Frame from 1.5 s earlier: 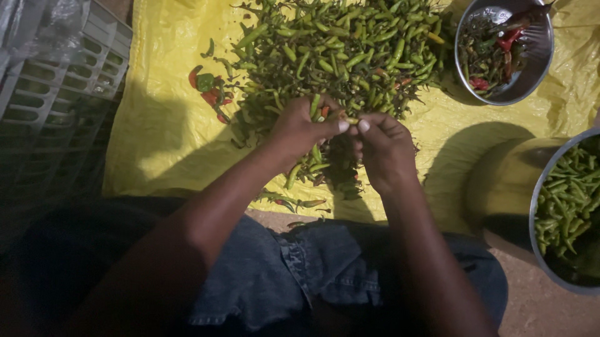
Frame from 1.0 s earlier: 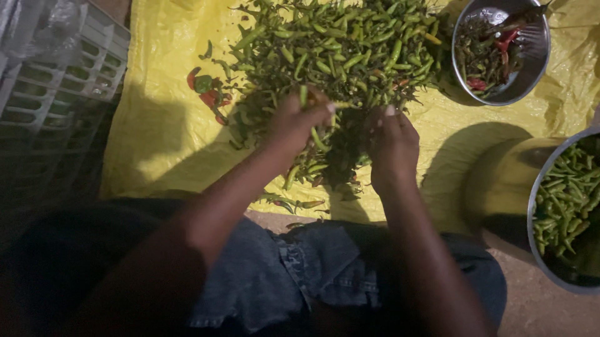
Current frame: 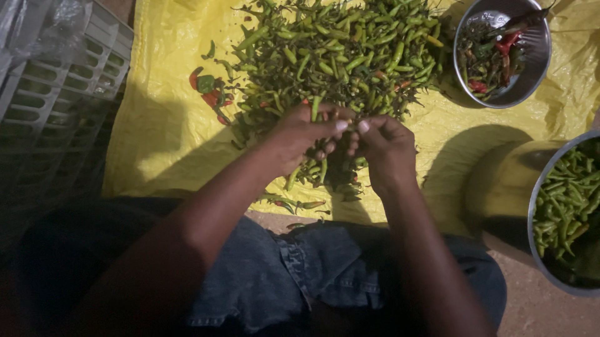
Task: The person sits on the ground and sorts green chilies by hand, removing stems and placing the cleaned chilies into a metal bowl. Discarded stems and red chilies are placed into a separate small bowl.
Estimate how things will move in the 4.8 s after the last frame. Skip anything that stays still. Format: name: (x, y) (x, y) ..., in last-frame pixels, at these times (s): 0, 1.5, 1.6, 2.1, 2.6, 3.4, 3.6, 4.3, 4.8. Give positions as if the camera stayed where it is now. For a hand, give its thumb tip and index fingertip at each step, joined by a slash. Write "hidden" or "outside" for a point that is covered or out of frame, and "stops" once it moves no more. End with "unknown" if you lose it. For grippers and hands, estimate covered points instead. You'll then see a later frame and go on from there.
handful of green chilies: (320, 116) (322, 117) (323, 117) (330, 119) (333, 119) (322, 100) (310, 90) (310, 93) (330, 114)
left hand: (342, 127)/(346, 122) (340, 129)/(329, 136) (341, 129)/(329, 138) (346, 133)/(333, 141) (349, 132)/(338, 122) (337, 112)/(340, 110) (323, 99)/(330, 91) (323, 101)/(325, 98) (349, 128)/(341, 112)
right hand: (364, 123)/(361, 127) (349, 129)/(346, 127) (349, 131)/(349, 131) (367, 135)/(368, 134) (369, 121)/(366, 120) (368, 126)/(364, 125) (355, 129)/(356, 126) (352, 129)/(355, 130) (341, 134)/(345, 134)

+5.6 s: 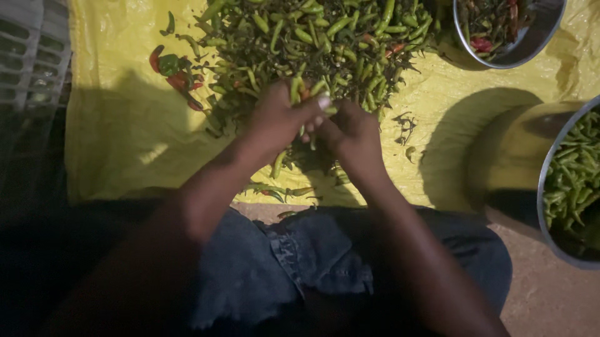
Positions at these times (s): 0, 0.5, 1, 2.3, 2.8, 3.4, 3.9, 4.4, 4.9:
handful of green chilies: (307, 94) (314, 96) (299, 85) (295, 77) (294, 70) (320, 92) (321, 94) stops
left hand: (326, 101)/(325, 107) (327, 109)/(328, 105) (319, 96)/(311, 96) (316, 85)/(307, 79) (314, 72)/(309, 76) (337, 105)/(331, 98) (335, 111)/(328, 103) (331, 111)/(323, 97) (332, 115)/(321, 115)
right hand: (321, 118)/(322, 119) (335, 105)/(337, 113) (323, 127)/(344, 85) (342, 119)/(351, 93) (354, 99)/(359, 84) (357, 99)/(352, 86) (349, 105)/(347, 101) (342, 105)/(343, 102) (344, 111)/(345, 110)

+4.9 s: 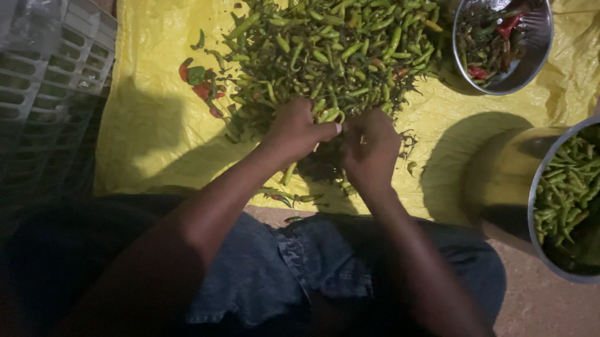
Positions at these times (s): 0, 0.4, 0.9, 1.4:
handful of green chilies: (326, 113) (326, 113) (326, 111) (311, 95)
left hand: (338, 129)/(327, 129) (338, 128)/(330, 130) (337, 126)/(330, 127) (331, 103)/(331, 106)
right hand: (350, 126)/(351, 125) (348, 131)/(352, 127) (344, 131)/(351, 126) (379, 104)/(380, 100)

